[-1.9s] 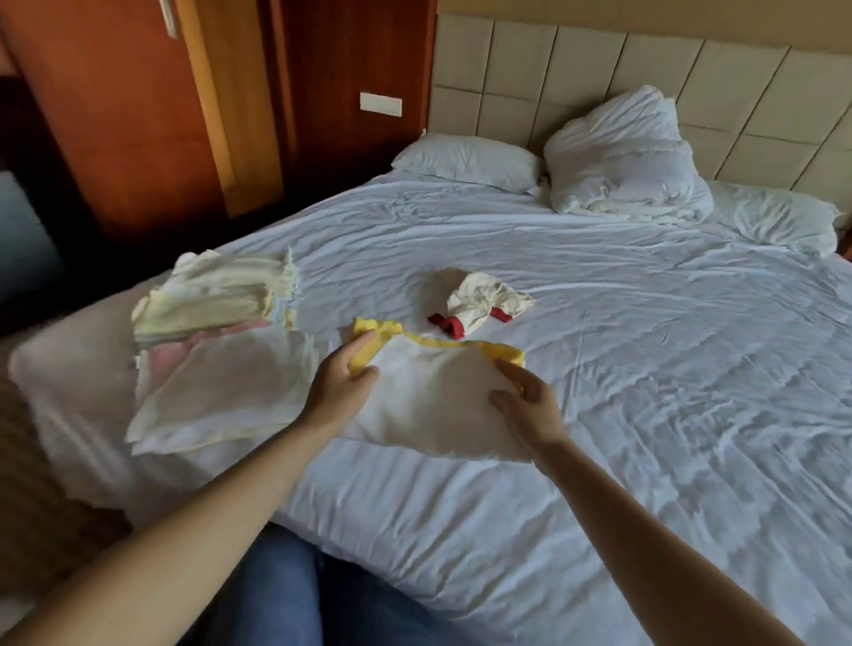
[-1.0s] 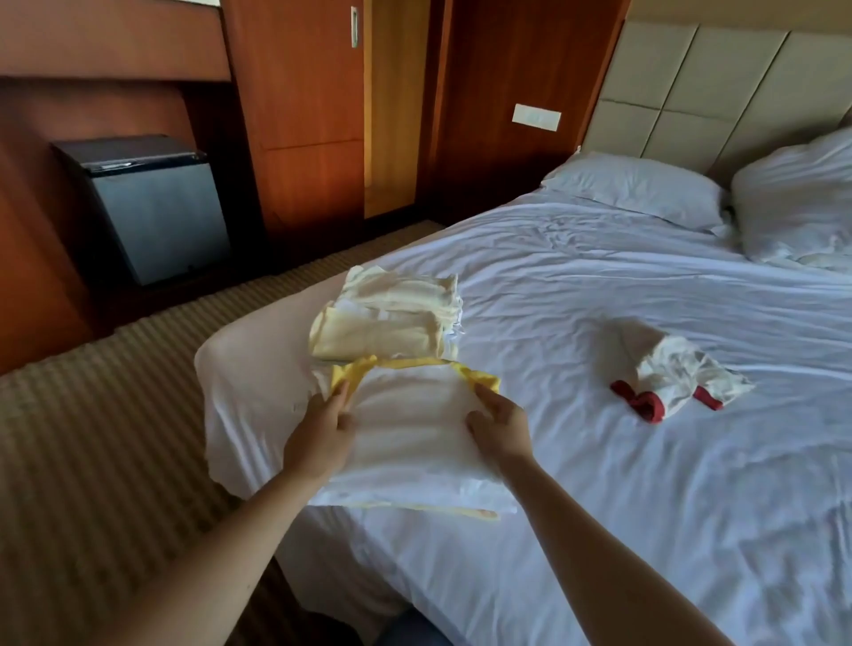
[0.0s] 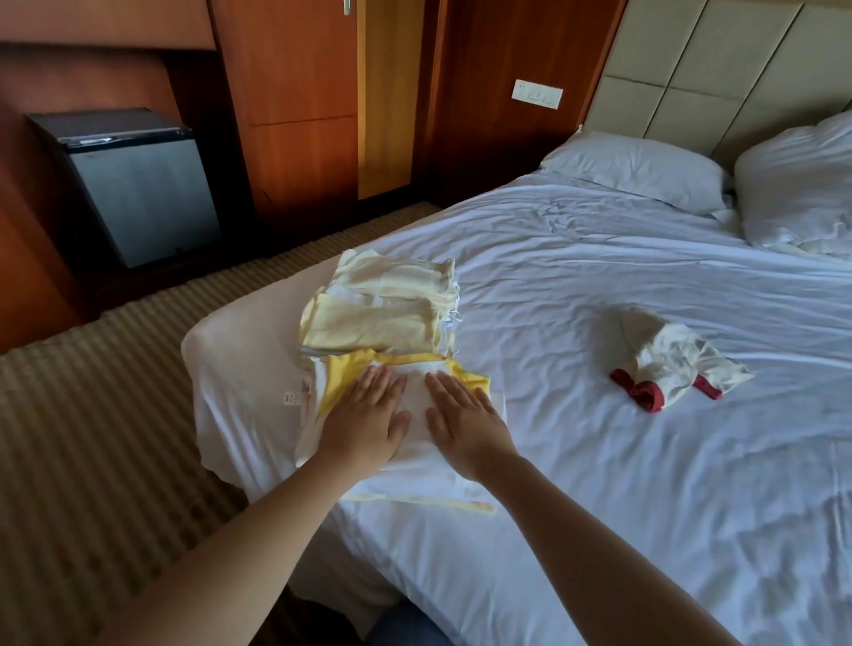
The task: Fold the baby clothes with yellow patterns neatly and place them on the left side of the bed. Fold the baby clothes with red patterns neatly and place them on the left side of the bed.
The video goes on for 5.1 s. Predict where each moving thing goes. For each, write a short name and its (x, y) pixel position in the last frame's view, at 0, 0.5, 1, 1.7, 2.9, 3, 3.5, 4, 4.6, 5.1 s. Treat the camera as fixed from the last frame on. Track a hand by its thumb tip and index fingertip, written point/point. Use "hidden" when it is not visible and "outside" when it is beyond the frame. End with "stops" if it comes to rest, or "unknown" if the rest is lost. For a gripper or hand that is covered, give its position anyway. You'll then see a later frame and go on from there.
cream baby romper with red trim: (679, 360) (679, 360) (679, 360) (679, 360) (835, 637) outside (747, 595) (777, 607) outside hidden
left hand: (406, 409)/(395, 385) (493, 438)/(498, 396) (678, 448)/(681, 405) (617, 421)/(627, 387) (791, 635)/(793, 605) (769, 596)/(776, 570) (645, 465)/(647, 441) (656, 448)/(642, 456) outside unknown
right hand: (429, 408)/(429, 372) (550, 445)/(539, 401) (737, 465)/(722, 419) (654, 402)/(651, 382) outside (845, 636)/(829, 640) (750, 489)/(735, 464) (806, 499)/(793, 491) outside unknown

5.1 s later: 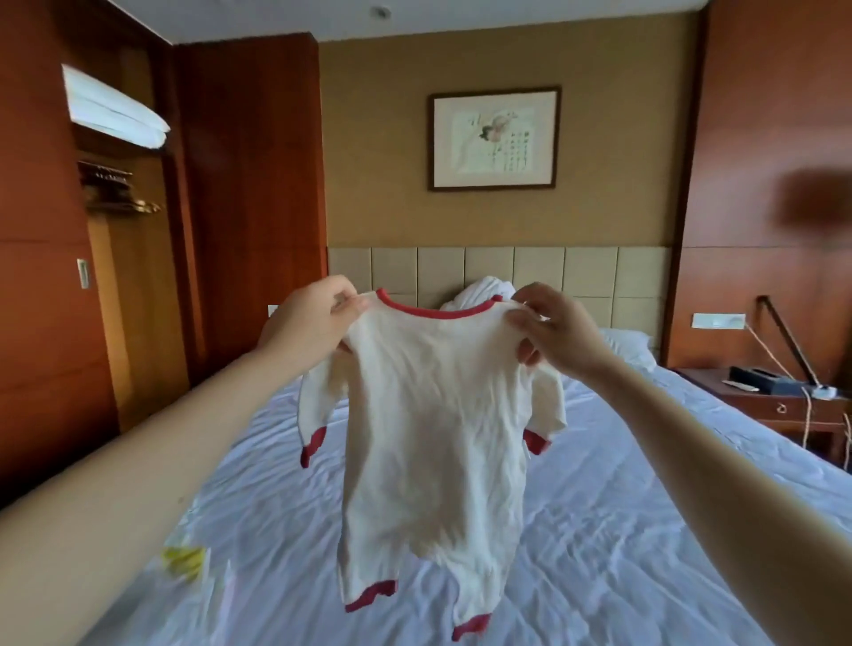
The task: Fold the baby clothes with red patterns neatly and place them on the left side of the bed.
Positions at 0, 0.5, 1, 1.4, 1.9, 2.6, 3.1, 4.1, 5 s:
cream baby romper with red trim: (433, 440) (415, 410) (389, 369) (391, 508) (389, 582) (394, 581) (395, 578) (399, 578) (393, 573)
left hand: (368, 294)/(353, 314) (367, 291)/(355, 306) (345, 345)/(341, 351) (344, 552)/(335, 557) outside outside/(479, 644) outside (490, 634)/(485, 587) (393, 546)/(419, 566)
right hand: (513, 311)/(512, 311) (470, 310)/(470, 305) (441, 349)/(442, 344) (446, 548)/(445, 543) outside (502, 608)/(462, 599) (539, 608)/(538, 594) (556, 581)/(560, 594) (409, 560)/(410, 554)

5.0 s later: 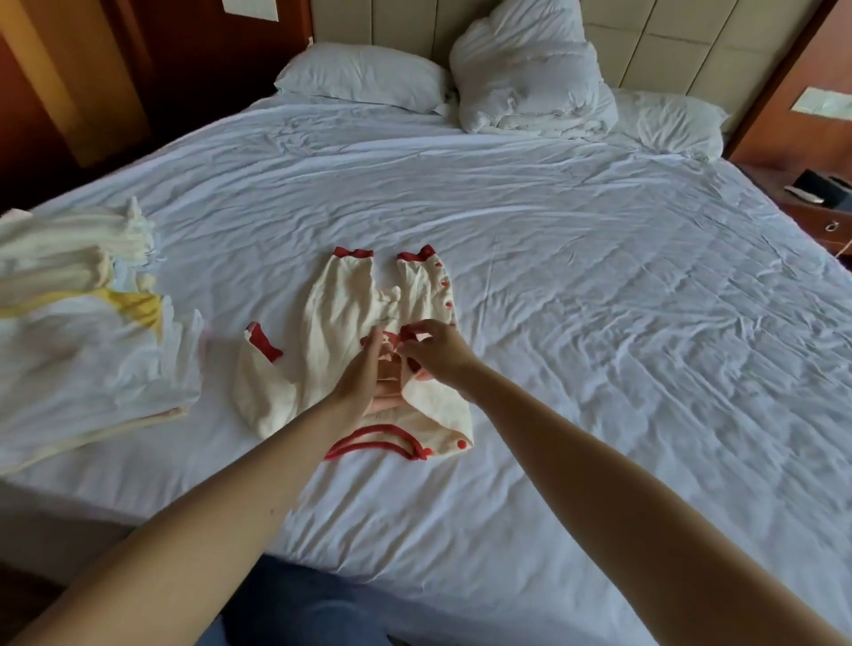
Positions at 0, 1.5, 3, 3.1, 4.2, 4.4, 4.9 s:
cream baby romper with red trim: (379, 353) (372, 357) (362, 365) (352, 365) (380, 360) (376, 385) (374, 403)
left hand: (381, 326)/(411, 348) (262, 449)/(281, 428) (270, 450)/(283, 425) (263, 466)/(281, 445) (303, 442)/(294, 452) (305, 483)/(293, 487) (304, 411)/(305, 419)
right hand: (399, 342)/(401, 335) (287, 371)/(263, 348) (346, 361)/(330, 357) (374, 374)/(343, 372) (440, 433)/(412, 428) (451, 463)/(419, 460) (405, 412)/(390, 408)

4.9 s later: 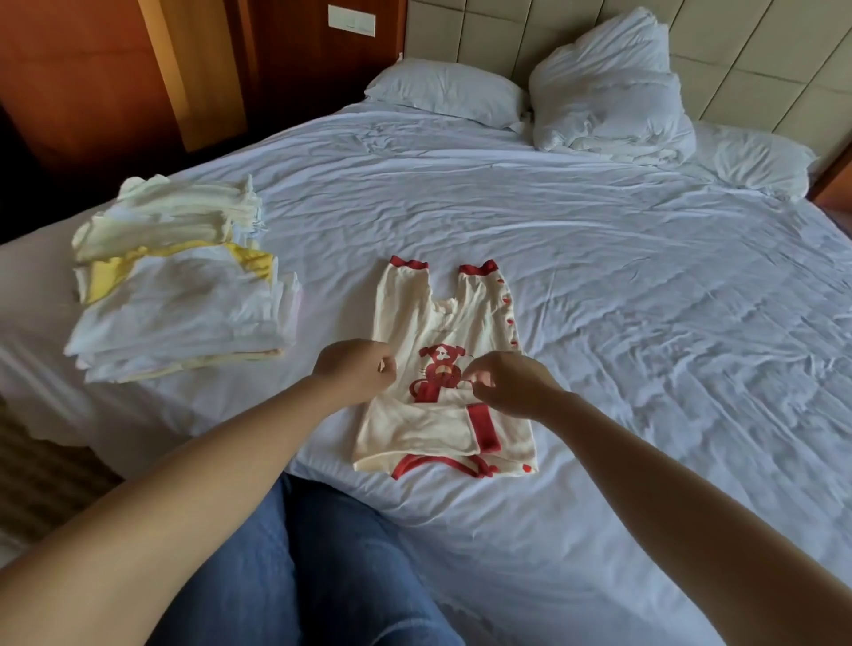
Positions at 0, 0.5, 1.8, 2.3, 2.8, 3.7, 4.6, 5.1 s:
left hand: (387, 365)/(385, 373) (387, 286)/(385, 282) (370, 274)/(365, 270) (361, 340)/(370, 340) (403, 334)/(395, 305) (466, 287)/(451, 286) (473, 287)/(468, 286) (457, 329)/(466, 331)
right hand: (475, 380)/(460, 376) (428, 278)/(421, 277) (417, 270)/(414, 261) (424, 355)/(410, 354) (415, 335)/(417, 305) (494, 277)/(484, 277) (521, 276)/(516, 271) (526, 351)/(506, 344)

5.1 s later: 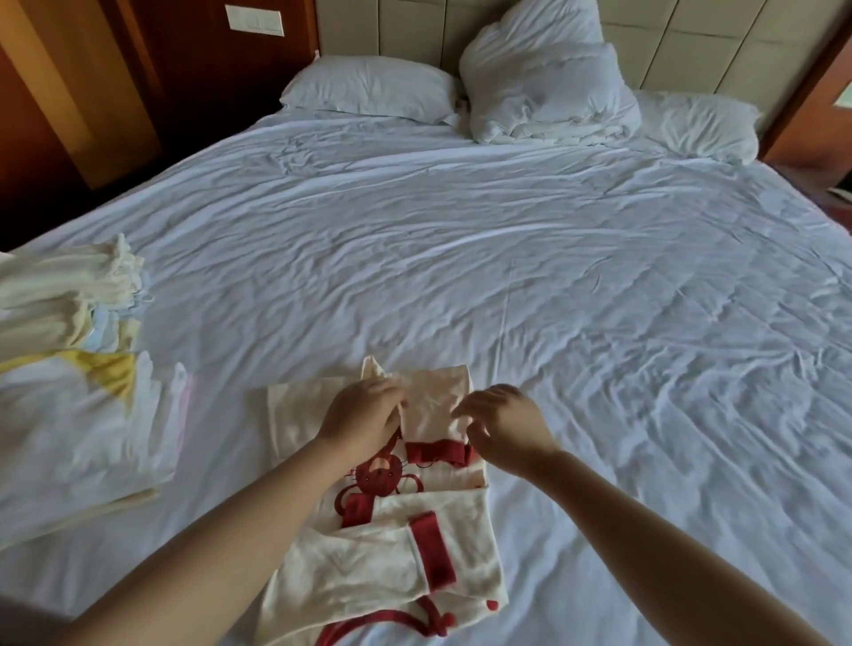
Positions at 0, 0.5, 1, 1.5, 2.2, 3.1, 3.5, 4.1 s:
cream baby romper with red trim: (383, 499) (380, 497) (380, 497) (380, 497) (371, 495) (369, 447) (366, 453) (368, 456)
left hand: (393, 408)/(405, 407) (409, 423)/(406, 374) (379, 491)/(381, 438) outside/(328, 570) (300, 560)/(285, 590) (289, 400)/(287, 405) (302, 423)/(319, 399) (356, 475)/(338, 426)
right hand: (479, 428)/(454, 422) (414, 420)/(419, 377) (439, 464)/(439, 427) (438, 632)/(431, 551) (474, 569)/(458, 550) (436, 388)/(434, 388) (417, 401)/(411, 382) (388, 457)/(399, 408)

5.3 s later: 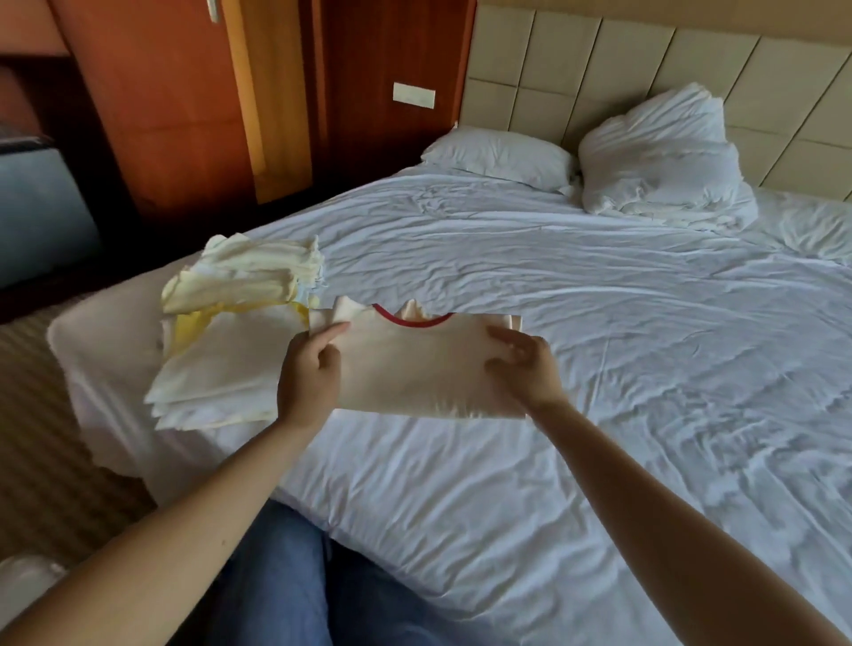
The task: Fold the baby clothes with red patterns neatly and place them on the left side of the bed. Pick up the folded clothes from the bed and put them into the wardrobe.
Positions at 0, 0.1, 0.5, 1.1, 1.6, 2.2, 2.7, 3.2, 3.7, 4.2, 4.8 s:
white baby garment with yellow trim: (229, 349) (229, 349) (229, 349) (229, 349) (229, 349) (240, 369) (185, 250) outside outside outside outside
cream baby romper with red trim: (419, 365) (380, 351) (251, 311) (246, 346) (243, 345) (245, 344) (209, 246) (159, 22) outside outside outside
stack of folded white baby clothes: (220, 406) (220, 406) (220, 406) (220, 406) (220, 406) (254, 400) (215, 324) (163, 94) (50, 83) outside outside
left hand: (326, 349)/(346, 323) (275, 338)/(297, 309) (140, 306)/(161, 277) (172, 354)/(182, 332) (178, 346)/(180, 328) (188, 354)/(184, 329) (129, 261)/(128, 231) (51, 3)/outside outside outside outside
right hand: (493, 369)/(488, 337) (447, 351)/(445, 320) (329, 302)/(324, 270) (305, 341)/(313, 322) (300, 344)/(309, 328) (299, 348)/(306, 324) (286, 231)/(296, 227) (247, 18)/(267, 23) outside outside outside

